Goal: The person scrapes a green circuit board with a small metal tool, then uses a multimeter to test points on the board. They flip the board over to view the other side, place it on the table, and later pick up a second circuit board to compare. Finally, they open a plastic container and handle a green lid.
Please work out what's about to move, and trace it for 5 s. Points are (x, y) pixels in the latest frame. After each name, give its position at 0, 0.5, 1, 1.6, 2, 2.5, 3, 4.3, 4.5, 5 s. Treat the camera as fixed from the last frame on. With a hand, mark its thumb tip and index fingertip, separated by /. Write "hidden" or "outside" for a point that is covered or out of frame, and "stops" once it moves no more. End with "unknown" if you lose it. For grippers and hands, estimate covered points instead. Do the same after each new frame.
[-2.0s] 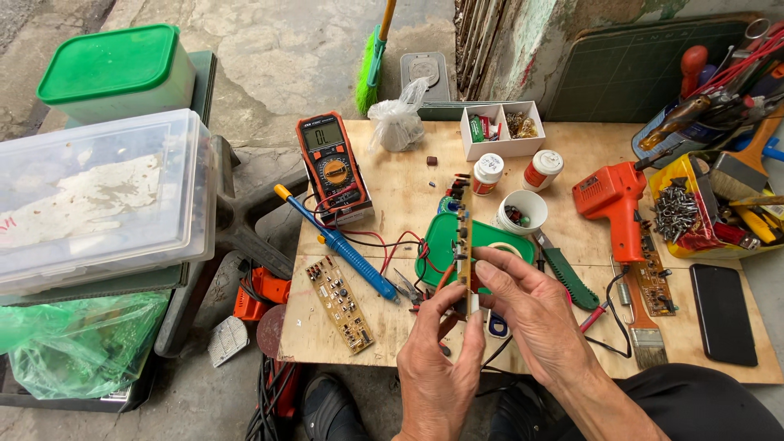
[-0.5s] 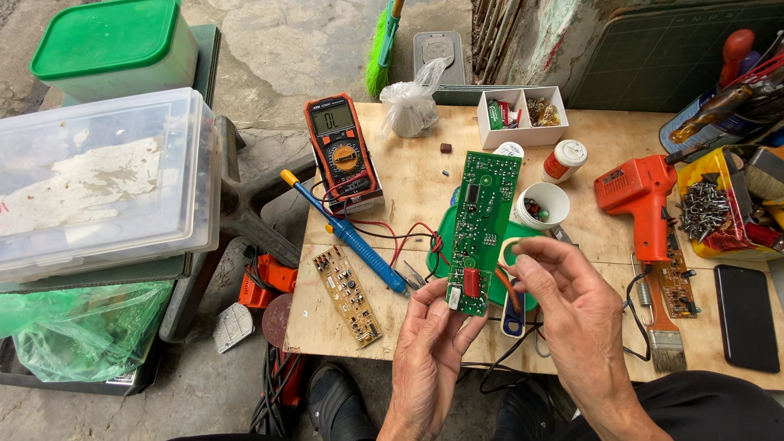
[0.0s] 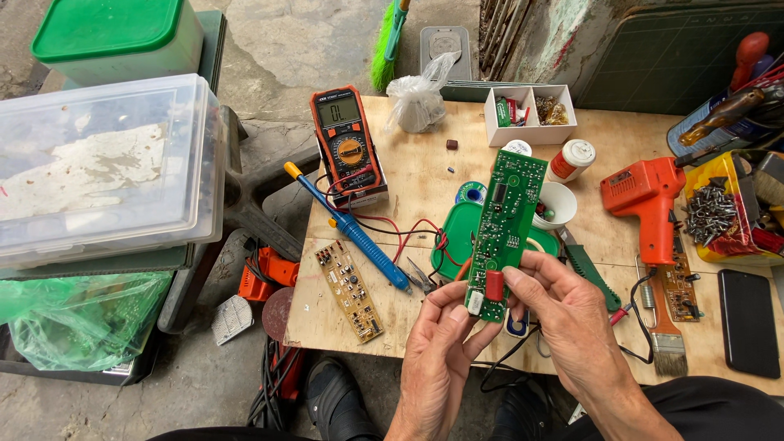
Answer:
green circuit board with tan reverse side: (505, 235) (507, 235) (504, 239) (498, 243) (493, 246) (496, 243) (493, 247) (494, 236) (492, 237) (500, 237)
left hand: (462, 310)/(470, 288) (460, 313)/(466, 293) (456, 309)/(463, 294) (460, 304)/(465, 296) (458, 304)/(465, 298) (460, 306)/(465, 297) (460, 307)/(467, 298) (457, 311)/(459, 296) (454, 310)/(457, 295) (464, 317)/(464, 310)
right hand: (508, 273)/(497, 259) (508, 275)/(498, 261) (506, 279)/(497, 268) (503, 282)/(494, 271) (501, 285)/(494, 274) (503, 281)/(492, 275) (501, 281)/(490, 272) (480, 306)/(486, 254) (477, 305)/(483, 257) (483, 301)/(479, 253)

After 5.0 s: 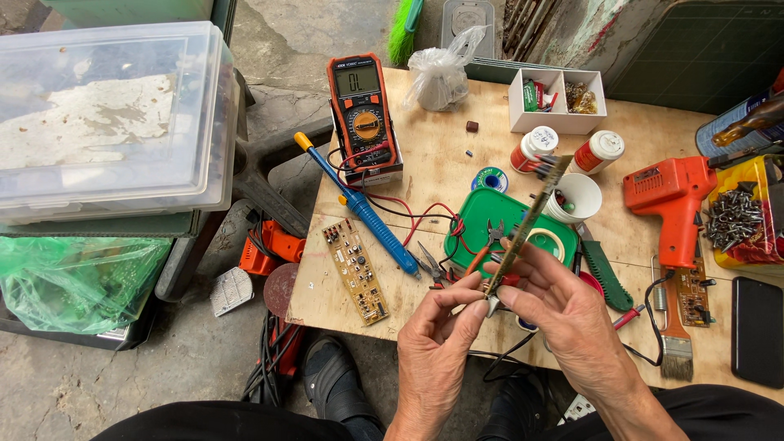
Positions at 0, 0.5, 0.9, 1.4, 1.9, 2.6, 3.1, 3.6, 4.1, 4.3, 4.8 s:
green circuit board with tan reverse side: (527, 228) (560, 243) (561, 243) (557, 246) (552, 246) (550, 246) (526, 231) (507, 219) (498, 223) stops
left hand: (483, 309)/(482, 301) (501, 315)/(503, 300) (503, 317)/(499, 309) (504, 321)/(499, 312) (502, 318)/(494, 310) (497, 318)/(499, 312) (477, 308)/(481, 292) (457, 296)/(465, 280) (459, 296)/(464, 286) stops
right hand: (503, 294)/(500, 243) (516, 297)/(499, 239) (516, 299)/(498, 238) (518, 299)/(494, 242) (514, 303)/(489, 245) (511, 302)/(487, 247) (497, 290)/(487, 245) (494, 292)/(497, 242) stops

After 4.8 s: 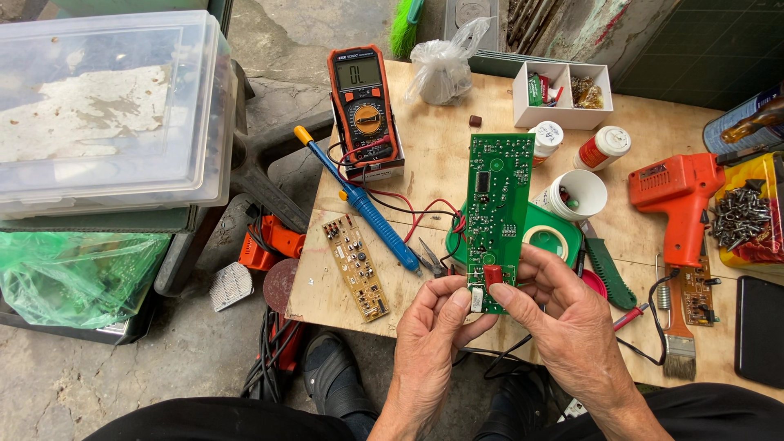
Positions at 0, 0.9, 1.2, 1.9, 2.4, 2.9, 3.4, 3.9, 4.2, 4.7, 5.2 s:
green circuit board with tan reverse side: (499, 220) (492, 227) (467, 232) (446, 233) (445, 232) (439, 235) (432, 244) (438, 242) (440, 242) (447, 234) (449, 225)
left hand: (464, 294)/(468, 284) (458, 300)/(463, 291) (439, 301)/(444, 293) (422, 303)/(428, 296) (418, 305)/(422, 294) (417, 304)/(421, 295) (417, 303)/(422, 298) (426, 305)/(430, 300) (428, 306)/(432, 301) (433, 301)/(438, 296) (435, 289)/(440, 276)
right hand: (495, 292)/(499, 247) (488, 298)/(492, 253) (468, 299)/(469, 256) (446, 298)/(447, 257) (444, 296)/(452, 253) (438, 297)/(445, 258) (449, 288)/(452, 256) (451, 295)/(454, 259) (452, 295)/(455, 258) (461, 289)/(464, 254) (465, 266)/(471, 232)

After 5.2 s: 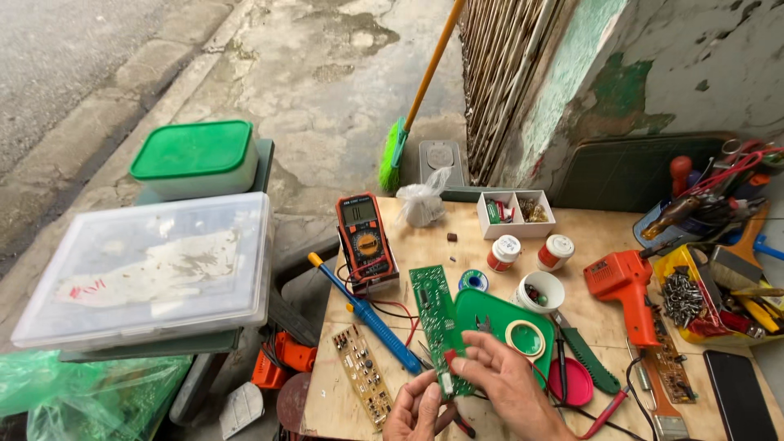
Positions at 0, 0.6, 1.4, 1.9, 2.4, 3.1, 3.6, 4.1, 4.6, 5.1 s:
green circuit board with tan reverse side: (439, 328) (423, 257) stops
left hand: (434, 386)/(437, 375) (318, 345)/(318, 324) (352, 295)/(350, 280) (325, 304)/(333, 297) (127, 424)/(136, 406) outside (102, 336)/(128, 332) (97, 320)/(127, 323) (99, 318)/(126, 314) (68, 339)/(120, 374)
right hand: (453, 360)/(456, 332) (432, 270)/(440, 257) (466, 248)/(461, 220) (504, 290)/(508, 249) (344, 338)/(340, 314) (246, 283)/(265, 264) (234, 286)/(255, 268) (213, 293)/(248, 247) (216, 321)/(208, 271) (234, 257)/(248, 237)

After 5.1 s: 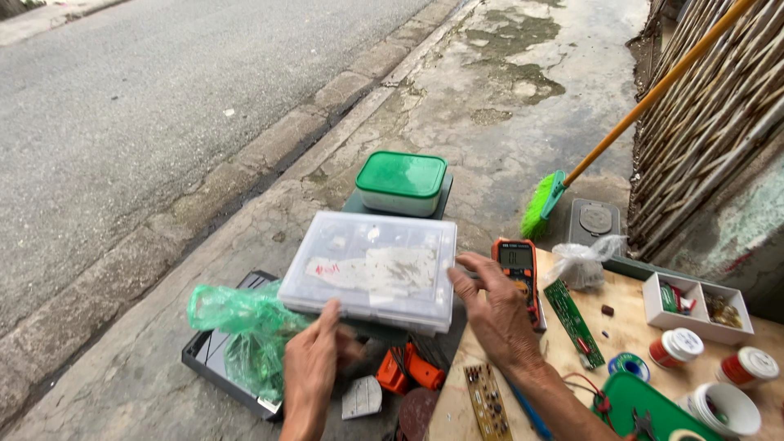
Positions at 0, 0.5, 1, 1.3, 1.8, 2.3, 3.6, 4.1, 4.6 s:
plastic container with green lid: (401, 181) (401, 181) (466, 164) (676, 236) (618, 424) outside outside outside outside
small open white cup of components: (720, 409) (720, 409) (720, 409) (720, 409) (720, 409) (720, 409) (729, 385) (733, 393) (728, 377)
left hand: (332, 301)/(351, 338) (365, 158)/(353, 171) (425, 145)/(427, 137) (616, 192)/(589, 183) (615, 373)/(575, 350) outside outside unknown
right hand: (452, 276)/(454, 261) (441, 168)/(451, 177) (500, 159)/(517, 156) (711, 225)/(715, 224) outside outside outside/(773, 397) (782, 429)/(776, 396) outside

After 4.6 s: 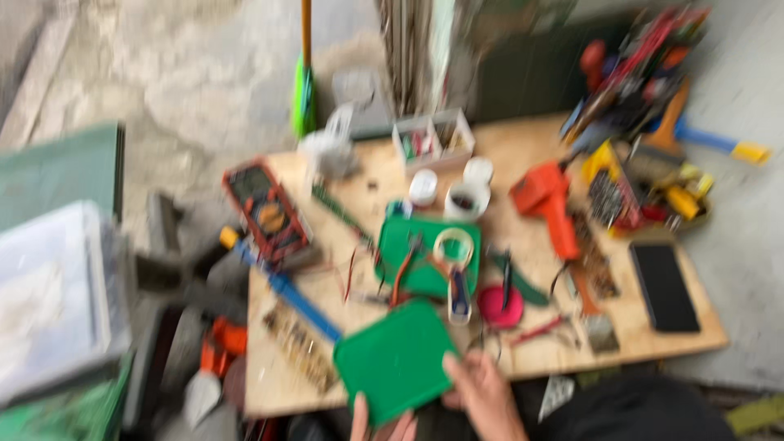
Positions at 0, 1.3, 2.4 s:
plastic container with green lid: (397, 363) (401, 377) (391, 392)
left hand: (367, 424)/(359, 401) (325, 376)/(340, 355) (339, 415)/(336, 412)
right hand: (453, 366)/(460, 369) (479, 376)/(468, 369) (425, 401)/(446, 359)

